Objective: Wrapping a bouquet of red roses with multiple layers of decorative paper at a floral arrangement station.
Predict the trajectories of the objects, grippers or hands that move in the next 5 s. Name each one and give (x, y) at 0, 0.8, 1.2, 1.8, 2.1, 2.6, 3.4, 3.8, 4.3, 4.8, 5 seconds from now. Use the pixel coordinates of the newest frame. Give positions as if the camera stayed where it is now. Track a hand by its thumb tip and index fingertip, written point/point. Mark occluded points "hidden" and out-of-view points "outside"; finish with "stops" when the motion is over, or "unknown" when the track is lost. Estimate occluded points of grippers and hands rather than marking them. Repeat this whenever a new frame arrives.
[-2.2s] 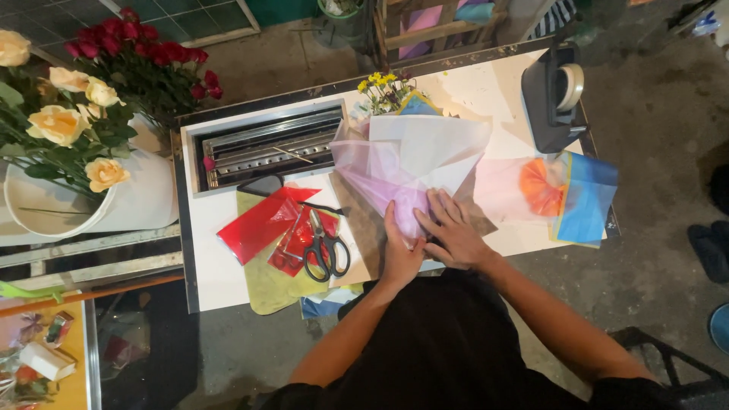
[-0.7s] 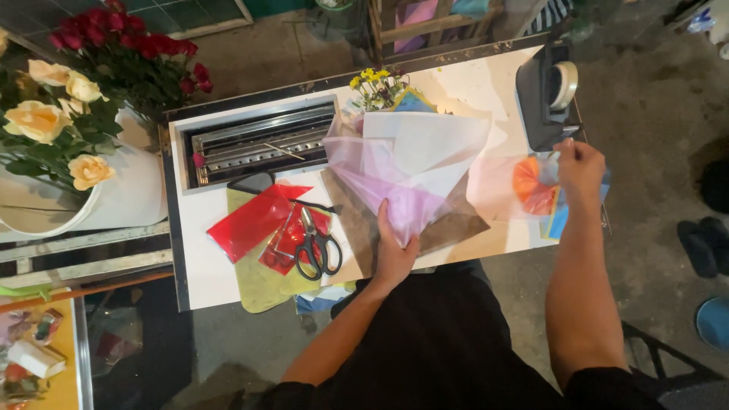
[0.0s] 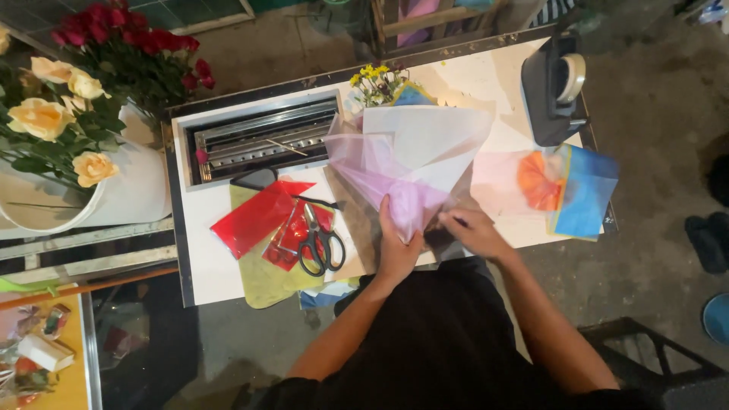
left hand: (418, 231)/(384, 191) (419, 232)/(380, 191) (419, 233)/(381, 192) (418, 232)/(380, 194) (420, 233)/(381, 193) (422, 228)/(380, 196) (423, 228)/(380, 194) (423, 229)/(381, 195) (401, 218)/(374, 188) (409, 217)/(408, 210) (409, 214)/(410, 213)
right hand: (438, 214)/(440, 225) (430, 209)/(449, 220) (438, 208)/(455, 210) (435, 210)/(435, 212) (432, 206)/(439, 209) (429, 206)/(433, 215) (432, 200)/(430, 219) (431, 203)/(427, 216) (428, 212)/(417, 220) (432, 208)/(414, 216) (412, 211)/(408, 217)

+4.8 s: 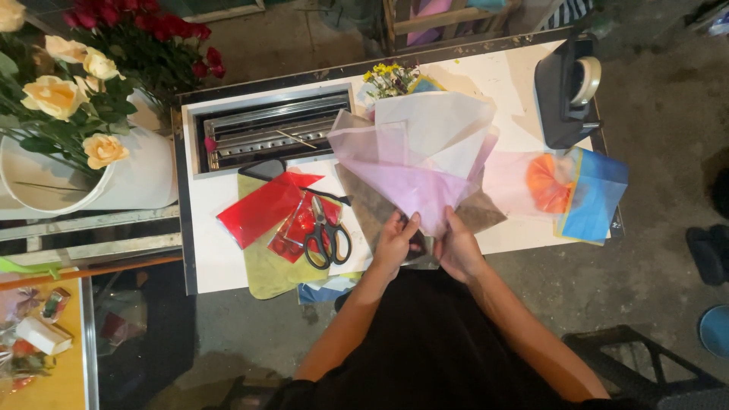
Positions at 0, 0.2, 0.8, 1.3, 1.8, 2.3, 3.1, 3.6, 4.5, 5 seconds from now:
red rose bouquet in layered wrapping paper: (415, 148) (414, 148) (430, 141) (397, 142) (436, 143) (438, 149) (434, 149) (431, 151) (433, 146) (433, 144)
left hand: (419, 214)/(418, 207) (419, 211)/(419, 210) (435, 193)/(373, 175) (379, 181)/(412, 180) (405, 165)/(430, 165) (397, 212)/(395, 207) (415, 209)/(405, 204) (429, 195)/(405, 195) (438, 201)/(418, 185) (443, 200)/(417, 181)
right hand: (443, 205)/(424, 213) (423, 207)/(418, 214) (413, 224)/(427, 204) (412, 227)/(427, 201) (429, 232)/(443, 202) (433, 227)/(468, 201) (433, 210)/(445, 202) (440, 181)/(455, 177) (456, 180)/(463, 178) (447, 177)/(472, 159)

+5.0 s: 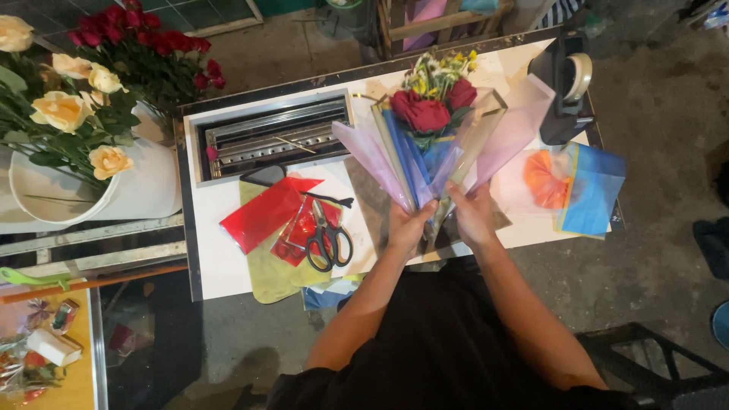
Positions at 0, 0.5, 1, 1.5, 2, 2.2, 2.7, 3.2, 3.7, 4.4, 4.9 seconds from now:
left hand: (443, 201)/(416, 183) (438, 200)/(401, 191) (419, 201)/(363, 178) (418, 202)/(393, 173) (421, 202)/(404, 172) (431, 201)/(405, 174) (437, 200)/(415, 171) (452, 201)/(446, 169) (400, 173)/(380, 147) (379, 170)/(322, 162) (468, 189)/(460, 160)
right hand: (445, 178)/(470, 159) (439, 171)/(464, 156) (442, 186)/(493, 168) (459, 181)/(462, 190) (452, 175)/(453, 176) (452, 179)/(454, 182) (466, 181)/(488, 161) (497, 152)/(520, 127) (506, 141)/(536, 114) (441, 201)/(435, 178) (523, 123)/(547, 95)

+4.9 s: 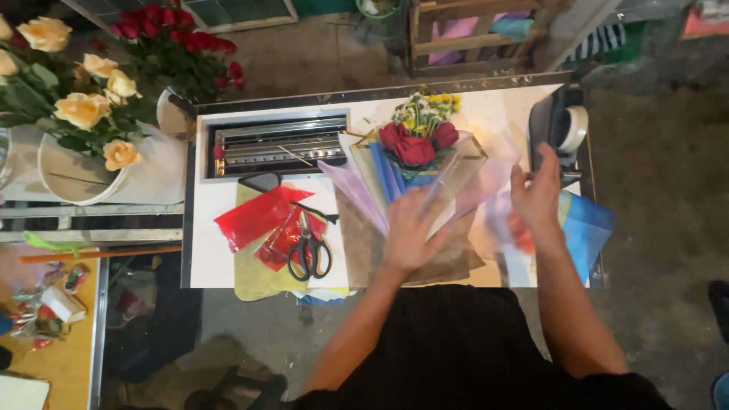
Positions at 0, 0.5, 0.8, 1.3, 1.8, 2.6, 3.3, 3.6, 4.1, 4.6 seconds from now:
left hand: (445, 226)/(440, 198) (456, 219)/(456, 188) (454, 216)/(451, 186) (454, 216)/(449, 184) (460, 221)/(448, 184) (449, 219)/(459, 188) (444, 216)/(450, 185) (443, 218)/(439, 191) (380, 217)/(344, 206) (345, 186)/(317, 171)
right hand: (514, 168)/(540, 145) (500, 142)/(501, 137) (501, 171)/(502, 168) (488, 156)/(489, 160) (493, 145)/(496, 151) (493, 164)/(492, 160) (503, 137)/(500, 157) (525, 140)/(515, 160) (536, 120)/(523, 121) (553, 159)/(558, 152)

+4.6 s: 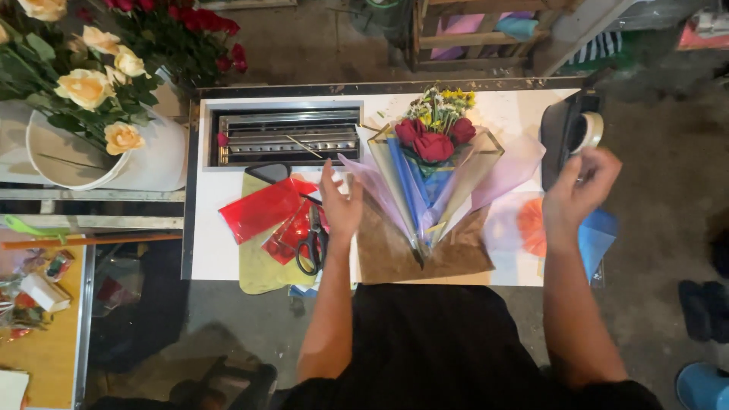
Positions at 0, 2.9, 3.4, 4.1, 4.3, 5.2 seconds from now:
translucent pale pink wrapping sheet: (516, 224) (516, 224) (536, 226) (534, 220) (576, 228) (442, 253)
right hand: (575, 160)/(579, 154) (466, 250)/(469, 247) (527, 245)/(556, 234) (554, 229)/(564, 226) (627, 260)/(623, 262) (482, 252)/(482, 246)

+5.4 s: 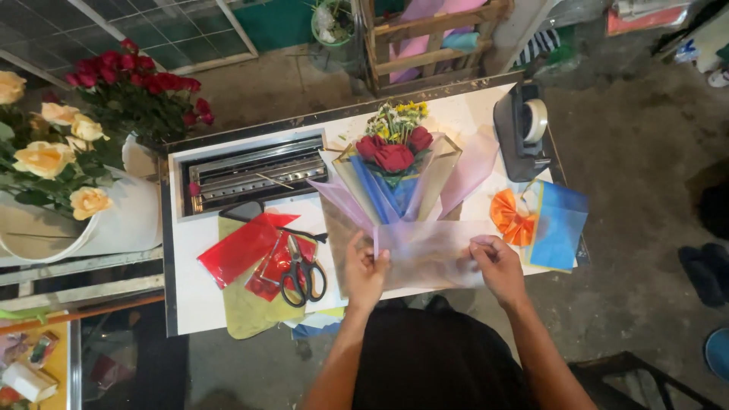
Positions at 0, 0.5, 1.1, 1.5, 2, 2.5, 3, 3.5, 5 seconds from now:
translucent pale pink wrapping sheet: (433, 254) (428, 254) (415, 253) (418, 279) (437, 264) (445, 249) (427, 230) (425, 230) (473, 204)
left hand: (386, 252)/(361, 231) (374, 248)/(379, 252) (359, 243)/(360, 251) (368, 274)/(366, 282) (381, 262)/(377, 266) (394, 247)/(392, 246) (380, 222)/(386, 238) (378, 210)/(379, 222) (442, 229)/(423, 196)
right hand: (472, 245)/(473, 239) (467, 236)/(468, 234) (452, 229)/(454, 226) (452, 258)/(454, 260) (468, 241)/(465, 242) (479, 231)/(475, 232) (459, 218)/(457, 218) (469, 229)/(469, 229) (495, 205)/(494, 191)

